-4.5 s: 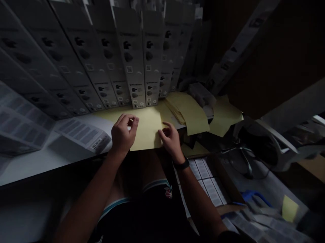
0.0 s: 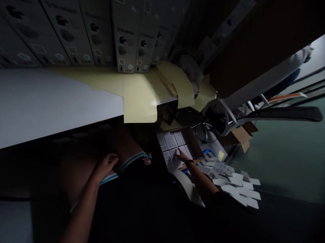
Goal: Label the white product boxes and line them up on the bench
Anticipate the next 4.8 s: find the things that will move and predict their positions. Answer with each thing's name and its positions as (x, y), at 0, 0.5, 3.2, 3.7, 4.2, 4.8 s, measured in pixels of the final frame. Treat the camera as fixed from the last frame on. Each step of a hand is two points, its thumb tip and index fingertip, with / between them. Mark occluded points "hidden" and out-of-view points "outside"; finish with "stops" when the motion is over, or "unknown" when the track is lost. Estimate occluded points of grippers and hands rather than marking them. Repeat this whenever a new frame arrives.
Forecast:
white product box: hidden hidden (105, 169) (145, 170) (143, 169) (134, 179)
right hand: (175, 148)/(176, 148) (172, 152)/(173, 150) (109, 194)/(116, 185) (149, 173)/(147, 152) (147, 173)/(144, 148) (139, 167)/(130, 167)

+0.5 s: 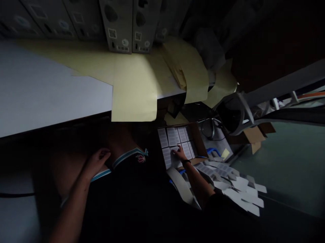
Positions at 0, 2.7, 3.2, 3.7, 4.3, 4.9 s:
white product box: hidden (74, 189) (137, 176) (135, 174) (119, 191) (98, 213)
right hand: (173, 148)/(174, 146) (76, 224)/(87, 211) (140, 181)/(141, 155) (139, 180)/(139, 149) (126, 178)/(118, 173) (103, 191)/(88, 191)

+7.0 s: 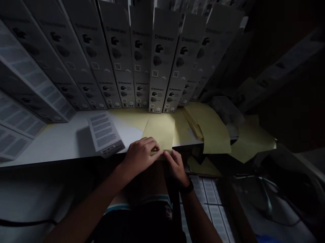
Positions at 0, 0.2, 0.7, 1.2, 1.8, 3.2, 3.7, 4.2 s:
white product box: (105, 134) (105, 134) (105, 134) (105, 134) (100, 133) (100, 136) (82, 150) (173, 219)
left hand: (160, 151)/(156, 151) (158, 150)/(157, 151) (153, 143)/(153, 147) (118, 182)/(115, 170) (112, 148)/(107, 140) (107, 155)/(99, 134) (82, 167)/(32, 142) (163, 210)/(157, 185)
right hand: (163, 152)/(158, 155) (162, 152)/(158, 157) (168, 155)/(166, 152) (134, 170)/(132, 176) (113, 147)/(109, 148) (98, 159)/(100, 137) (101, 167)/(86, 164) outside/(183, 216)

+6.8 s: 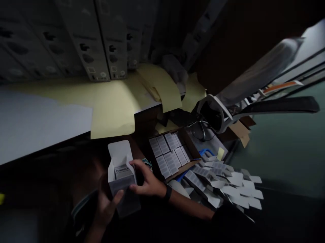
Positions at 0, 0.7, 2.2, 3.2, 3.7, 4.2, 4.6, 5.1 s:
white product box: (123, 184) (122, 192) (118, 195) (114, 200) outside outside stops
yellow sticker backing sheet: (113, 111) (113, 111) (113, 111) (113, 111) (111, 113) (122, 112) (121, 110) (120, 110)
right hand: (127, 191)/(128, 163) (127, 204)/(120, 189) (114, 191)/(106, 184) (125, 178)/(114, 170) (126, 123)/(126, 126) (140, 121)/(138, 121) (137, 105)/(135, 110) (129, 101)/(129, 106)

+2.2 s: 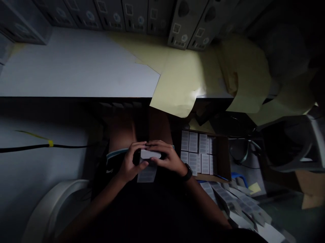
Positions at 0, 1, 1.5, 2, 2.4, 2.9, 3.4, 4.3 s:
white product box: (149, 164) (145, 166) (94, 64) (90, 51) stops
yellow sticker backing sheet: (178, 84) (178, 84) (176, 87) (184, 91) (189, 88) (188, 87) (186, 84) (185, 83)
left hand: (148, 161)/(144, 149) (142, 161)/(144, 155) (56, 23)/(47, 23) (132, 86)/(128, 78) (200, 84)/(204, 79) (201, 85)/(194, 79) (198, 81)/(193, 84) (193, 78)/(189, 82)
right hand: (150, 160)/(145, 150) (163, 155)/(156, 143) (187, 103)/(181, 107) (199, 107)/(194, 107) (211, 87)/(201, 93) (206, 79)/(198, 86) (203, 76)/(198, 88) (203, 75)/(200, 88)

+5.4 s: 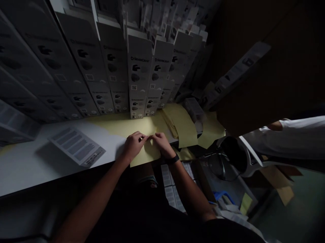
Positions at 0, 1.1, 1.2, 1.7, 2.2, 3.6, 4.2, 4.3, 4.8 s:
yellow sticker backing sheet: (144, 142) (144, 142) (145, 141) (144, 143) (143, 143) (152, 140) (152, 139) (154, 140) (152, 138)
left hand: (148, 136)/(147, 139) (147, 138)/(146, 140) (146, 138)/(146, 140) (139, 140)/(141, 138) (130, 162)/(129, 168) (140, 162)/(138, 159) (149, 160)/(149, 159) stops
right hand: (151, 137)/(151, 141) (149, 138)/(152, 142) (149, 138)/(151, 142) (154, 145)/(156, 135) (156, 151)/(155, 143) (154, 159)/(156, 166) (154, 158)/(153, 171) (154, 159)/(151, 171) (153, 157)/(151, 168)

